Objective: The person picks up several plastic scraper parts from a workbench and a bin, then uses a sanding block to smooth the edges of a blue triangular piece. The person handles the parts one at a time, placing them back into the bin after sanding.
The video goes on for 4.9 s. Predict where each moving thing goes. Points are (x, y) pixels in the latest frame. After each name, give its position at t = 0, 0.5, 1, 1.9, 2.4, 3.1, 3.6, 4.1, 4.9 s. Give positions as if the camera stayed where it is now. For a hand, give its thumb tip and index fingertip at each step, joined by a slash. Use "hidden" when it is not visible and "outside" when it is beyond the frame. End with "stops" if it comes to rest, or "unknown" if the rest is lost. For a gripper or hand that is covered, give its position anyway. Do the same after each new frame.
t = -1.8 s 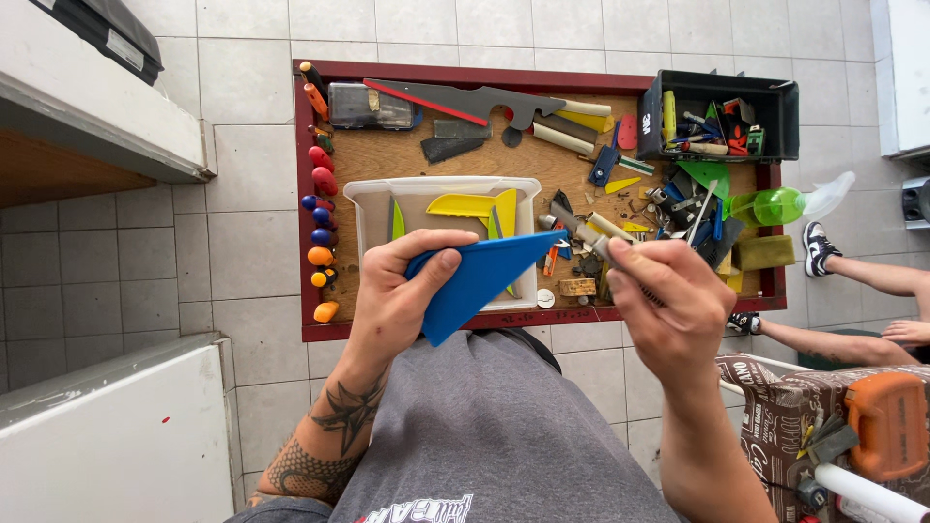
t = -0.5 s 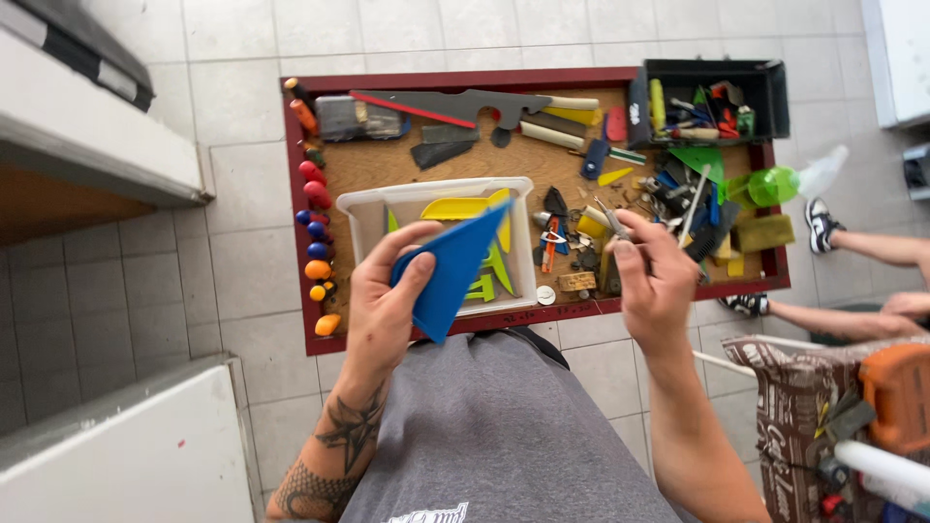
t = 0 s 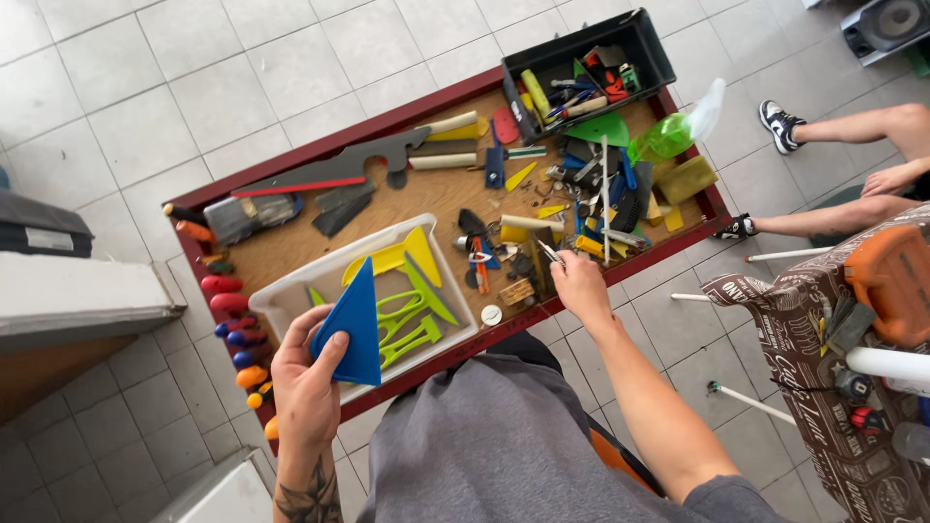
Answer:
blue triangular plastic scraper: (353, 328) (408, 307) (440, 262) (425, 244) (443, 248) (449, 246) (438, 259) (431, 254) (439, 265)
silver utility knife: (554, 256) (534, 249) stops
dark grey sandpaper pad: hidden (607, 56) (604, 65) (451, 192) (466, 195) (493, 199) hidden hidden hidden
left hand: (342, 335)/(332, 311) (392, 294)/(387, 288) (433, 264)/(409, 250) (399, 216)/(412, 201) (405, 220)/(420, 210) (408, 220)/(423, 210) (403, 235)/(419, 226) (391, 237)/(408, 227) (413, 227)/(430, 217)
right hand: (554, 263)/(551, 264) (598, 91)/(594, 79) (605, 47)/(604, 51) (486, 226)/(437, 192) (489, 279)/(428, 246) (524, 255)/(460, 216) (536, 246)/(459, 203) (493, 301)/(422, 280) (528, 264)/(474, 237)

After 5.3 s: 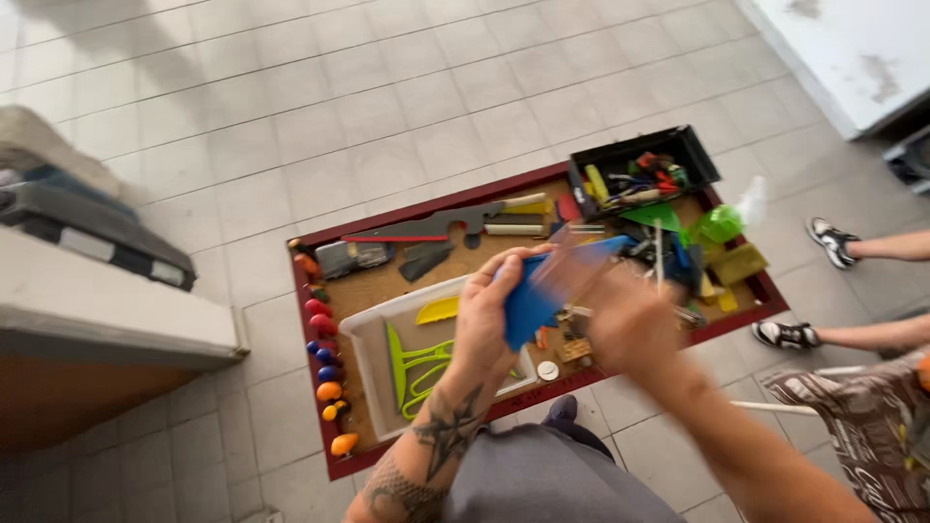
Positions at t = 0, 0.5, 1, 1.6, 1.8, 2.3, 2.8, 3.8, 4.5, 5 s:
blue triangular plastic scraper: (538, 292) (522, 276) (587, 309) (614, 327) (610, 320) (567, 312) (669, 380) (796, 371) (816, 365) (794, 373)
dark grey sandpaper pad: hidden (572, 324) (669, 320) (706, 329) (670, 344) (594, 376) (739, 358) (839, 290) (838, 314) (805, 352)
left hand: (518, 259)/(535, 256) (497, 290)/(497, 262) (524, 297)/(507, 302) (504, 299)/(517, 311) (508, 288)/(522, 291) (574, 305)/(594, 284) (685, 402)/(702, 348) (798, 404)/(801, 424) (832, 414)/(828, 423) (813, 368)/(810, 410)
right hand: (609, 284)/(559, 258) (531, 342)/(541, 309) (611, 327)/(632, 338) (648, 349)/(671, 356) (638, 339)/(645, 334) (596, 385)/(599, 337) (739, 369)/(748, 326) (810, 303)/(773, 311) (851, 308)/(783, 317) (814, 320)/(784, 341)

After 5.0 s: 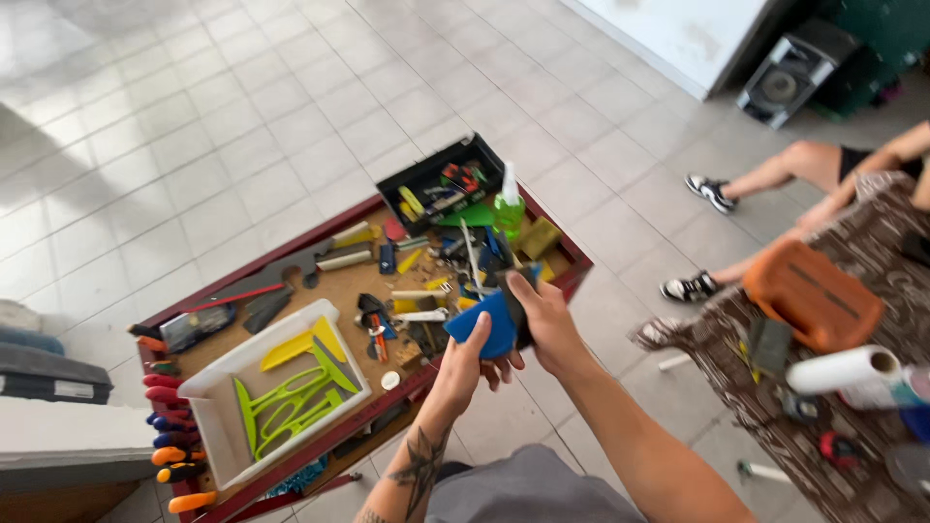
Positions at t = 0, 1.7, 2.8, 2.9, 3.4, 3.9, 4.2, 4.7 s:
blue triangular plastic scraper: (487, 323) (280, 325) (227, 302) (241, 302) (234, 318) (254, 328) (261, 330) (272, 343)
dark grey sandpaper pad: (519, 302) (288, 292) hidden hidden (235, 304) (268, 278) (286, 264) (263, 309)
left hand: (493, 314)/(514, 350) (292, 341)/(305, 344) (234, 336)/(260, 313) (237, 340)/(280, 304) (232, 360)/(260, 333) (249, 372)/(288, 325) (265, 371)/(266, 374) (283, 367)/(263, 396)
right hand: (512, 274)/(505, 298) (276, 333)/(258, 290) (300, 288)/(215, 273) (292, 267)/(230, 233) (244, 327)/(199, 326) (261, 295)/(238, 286) (297, 289)/(250, 270) (262, 326)/(252, 296)

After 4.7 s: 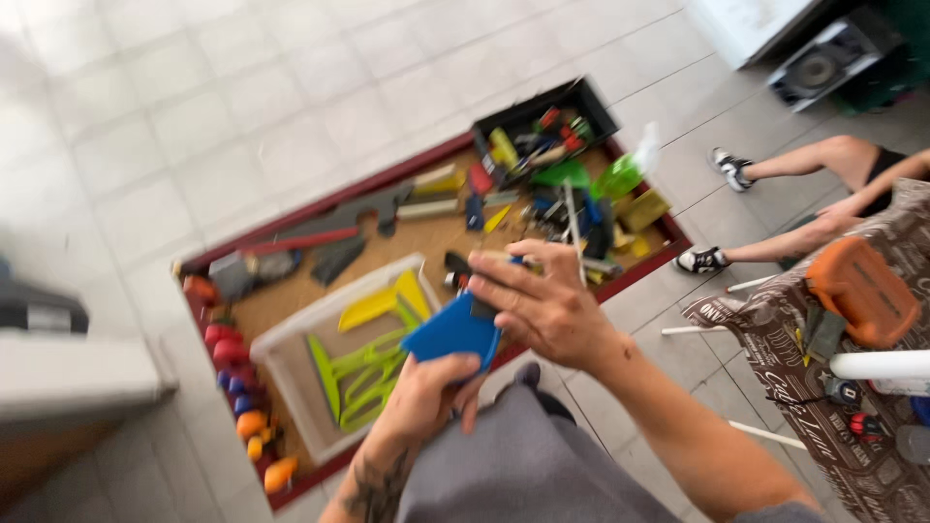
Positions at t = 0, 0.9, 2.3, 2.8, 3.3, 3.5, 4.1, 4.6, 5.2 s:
blue triangular plastic scraper: (458, 331) (430, 403) hidden hidden (411, 330) (425, 338) (429, 326) (418, 319) (431, 327)
dark grey sandpaper pad: (490, 302) (501, 369) (474, 365) (476, 341) (518, 255) (490, 298) (483, 300) (476, 302) (463, 313)
left hand: (477, 362)/(455, 394) (445, 410)/(459, 397) unknown
right hand: (496, 324)/(468, 282) (506, 394)/(482, 365) (474, 401)/(454, 372) (467, 398)/(459, 346) (524, 284)/(511, 245) (461, 363)/(454, 313) (492, 298)/(461, 266) (482, 332)/(435, 315) (516, 283)/(458, 255)

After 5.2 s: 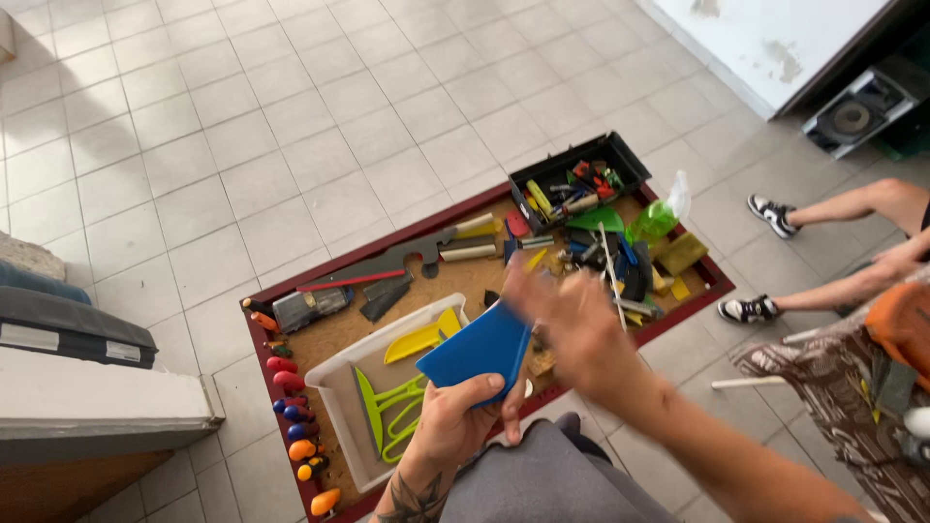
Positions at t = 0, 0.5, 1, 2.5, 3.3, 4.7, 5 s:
blue triangular plastic scraper: (482, 350) (467, 353) (467, 355) (504, 441) (474, 451) (469, 490) (528, 499)
dark grey sandpaper pad: (513, 336) (502, 345) (503, 316) hidden (512, 434) (471, 458) (476, 454)
left hand: (504, 378)/(516, 353) (495, 382)/(501, 359) (482, 380)/(493, 349) (450, 445)/(443, 421) (410, 453)/(412, 446) (520, 469)/(530, 454) (567, 492)/(570, 487)
right hand: (562, 310)/(511, 280) (529, 353)/(476, 340) (525, 311)/(491, 293) (529, 437)/(548, 434) (494, 434)/(505, 444) (487, 480)/(451, 465) (492, 469)/(465, 459)

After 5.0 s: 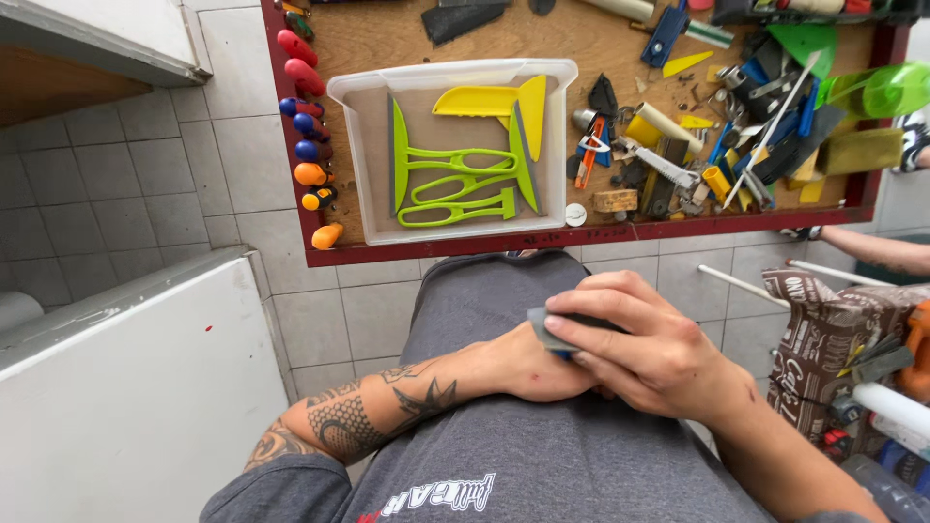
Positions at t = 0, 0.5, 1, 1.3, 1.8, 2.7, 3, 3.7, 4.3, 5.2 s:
blue triangular plastic scraper: (561, 353) (617, 197) (593, 212) (555, 218) (563, 215) (579, 231) (577, 226) (558, 227) (530, 251) (608, 247)
dark grey sandpaper pad: (564, 325) (727, 198) (736, 198) (655, 213) (666, 223) (659, 241) (651, 236) (638, 241) (592, 259) (796, 293)
left hand: (611, 372)/(610, 364) (639, 214)/(661, 148) (684, 220)/(697, 176) (655, 223)/(681, 194) (657, 228)/(699, 186) (675, 236)/(736, 195) (672, 235)/(738, 178) (638, 237)/(665, 201) (615, 254)/(655, 207) (650, 259)/(686, 200)
right hand: (578, 353)/(547, 324) (702, 221)/(704, 182) (735, 246)/(700, 195) (649, 268)/(625, 207) (660, 264)/(605, 223) (661, 276)/(608, 240) (648, 268)/(607, 229) (619, 264)/(576, 232) (588, 276)/(548, 258) (728, 301)/(796, 213)

